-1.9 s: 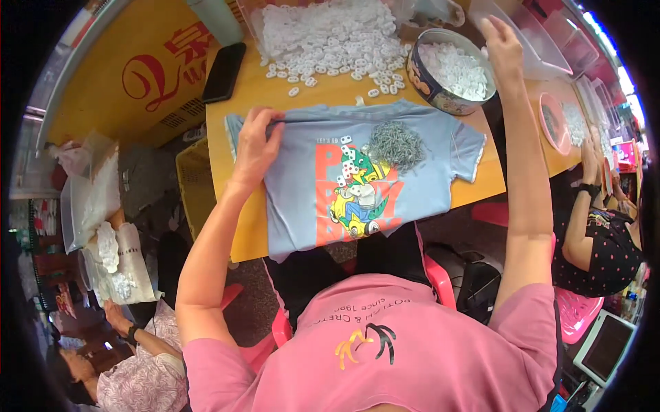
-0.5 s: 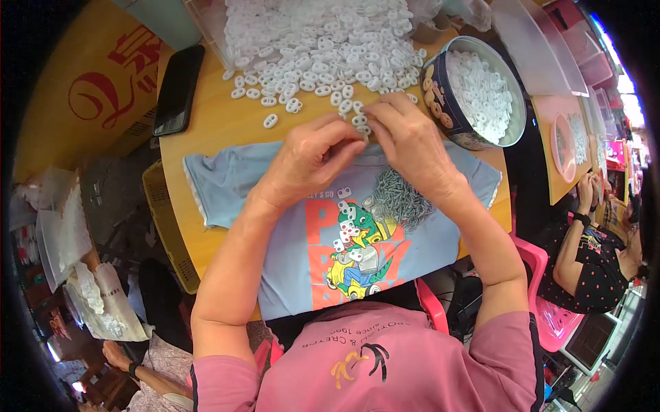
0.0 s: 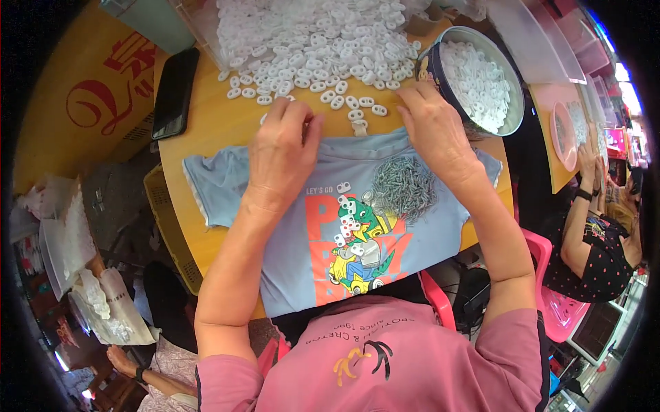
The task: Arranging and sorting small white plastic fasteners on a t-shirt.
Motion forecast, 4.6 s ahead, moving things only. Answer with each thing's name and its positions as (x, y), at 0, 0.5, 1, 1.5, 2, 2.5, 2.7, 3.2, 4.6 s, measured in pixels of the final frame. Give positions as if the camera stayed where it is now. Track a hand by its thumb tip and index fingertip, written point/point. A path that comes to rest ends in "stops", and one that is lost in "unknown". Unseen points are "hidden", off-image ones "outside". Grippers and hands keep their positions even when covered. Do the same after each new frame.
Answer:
handful of white plastic fasteners: (351, 104) (341, 112) (337, 109) (323, 111) (316, 115) (298, 117) (288, 113) (289, 119) (288, 94)
left hand: (317, 117)/(308, 118) (322, 127)/(300, 117) (343, 145)/(313, 109) (334, 131)/(306, 108) (306, 134)/(283, 123) (282, 124)/(267, 117) (295, 128)/(270, 108) (303, 134)/(267, 98) (293, 115)/(285, 85)
right hand: (405, 108)/(402, 94) (367, 116)/(366, 97) (351, 127)/(359, 103) (346, 104)/(345, 89) (340, 127)/(336, 97) (317, 118)/(312, 91) (312, 117)/(304, 94) (317, 117)/(310, 87) (291, 74)/(289, 88)

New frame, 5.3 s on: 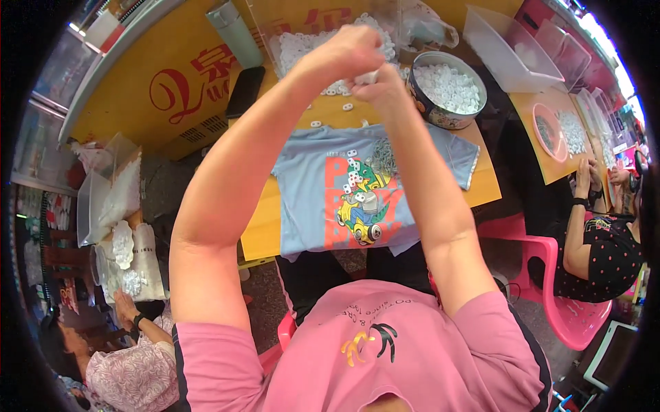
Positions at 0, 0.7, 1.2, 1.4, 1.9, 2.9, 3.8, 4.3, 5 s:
handful of white plastic fasteners: hidden hidden hidden (310, 100) (307, 106) (312, 108) (316, 103) (319, 95) (329, 89)
left hand: (375, 66)/(365, 54) (322, 126)/(313, 119) (296, 99)/(291, 85) (301, 98)/(293, 85) (301, 112)/(298, 94) (297, 123)/(290, 97) (318, 114)/(313, 99) (321, 93)/(313, 94) (341, 65)/(342, 75)
right hand: (368, 56)/(358, 55) (400, 75)/(399, 68) (337, 114)/(338, 110) (324, 113)/(324, 109) (316, 120)/(326, 105) (318, 124)/(324, 103) (317, 120)/(319, 109) (316, 98)/(322, 101) (345, 73)/(341, 85)

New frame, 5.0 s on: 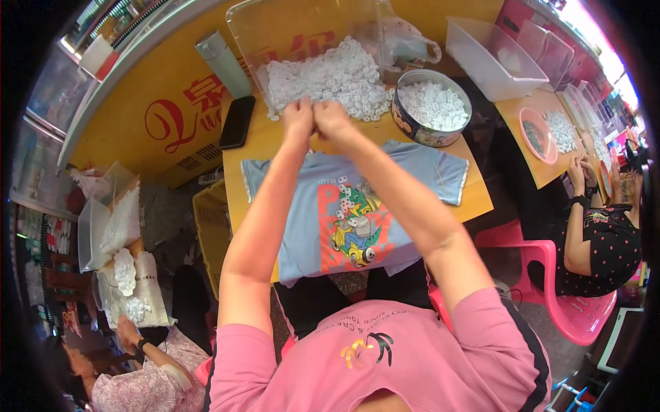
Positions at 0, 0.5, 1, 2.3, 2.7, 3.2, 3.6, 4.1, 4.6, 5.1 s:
handful of white plastic fasteners: (312, 111) (449, 88) hidden hidden hidden hidden hidden hidden hidden hidden
small bunch of white plastic fasteners: hidden (301, 143) (302, 137) (289, 134) (288, 138) (300, 132) (297, 137) (314, 124) (440, 75) hidden
left hand: (323, 86)/(325, 96) (444, 87)/(444, 89) (307, 141)/(289, 125) (292, 143)/(281, 120) (288, 145)/(283, 132) (298, 134)/(296, 130) (295, 139)/(293, 128) (313, 124)/(312, 123) (434, 76)/(427, 70) (300, 118)/(299, 115)
right hand: (328, 94)/(325, 106) (445, 76)/(450, 81) (319, 141)/(321, 131) (300, 144)/(301, 123) (301, 142)/(304, 134) (302, 133)/(303, 129) (300, 143)/(300, 137) (311, 131)/(312, 124) (440, 81)/(440, 68) (363, 128)/(353, 120)

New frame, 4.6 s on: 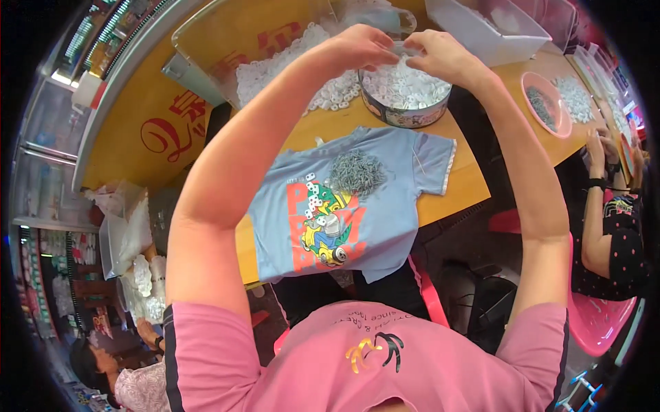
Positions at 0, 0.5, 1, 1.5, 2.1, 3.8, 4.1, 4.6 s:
left hand: (396, 55)/(392, 50) (278, 121)/(279, 117) (275, 120)/(275, 118) (292, 128)/(290, 122) (277, 134)/(285, 134) (257, 130)/(260, 121) stops
right hand: (405, 59)/(406, 44) (331, 124)/(322, 117) (328, 112)/(317, 101) (315, 122)/(304, 111) (320, 132)/(310, 129) (299, 128)/(299, 122) (296, 119)/(295, 111) (296, 123)/(283, 118)

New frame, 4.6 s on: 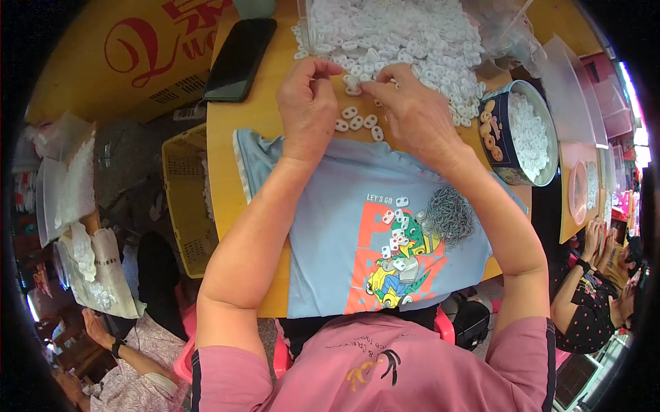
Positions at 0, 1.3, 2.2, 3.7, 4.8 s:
left hand: (319, 75)/(334, 69) (318, 75)/(333, 69) (318, 75)/(333, 70) (292, 78)/(287, 47) (327, 72)/(324, 66)
right hand: (385, 100)/(370, 85) (392, 89)/(389, 79) (400, 94)/(400, 86) (329, 73)/(324, 65) (288, 7)/(278, 10)

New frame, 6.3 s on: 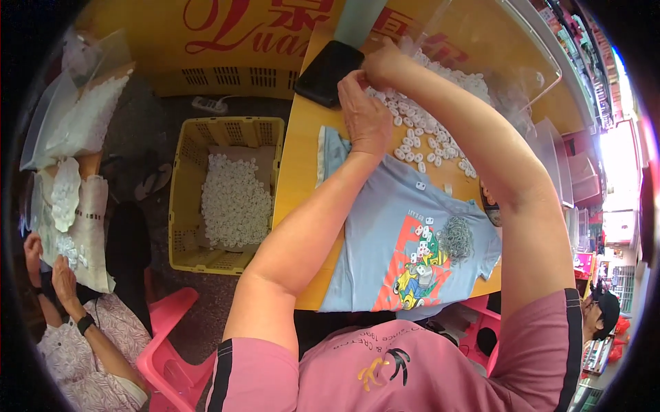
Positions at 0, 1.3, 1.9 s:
clear plastic bin of white fasteners: (474, 72) (467, 57) (453, 65)
left hand: (370, 96)/(364, 74) (367, 108)/(367, 85) (357, 95)/(358, 75)
right hand: (386, 86)/(377, 82) (510, 31)/(524, 3) (509, 15)/(512, 19)

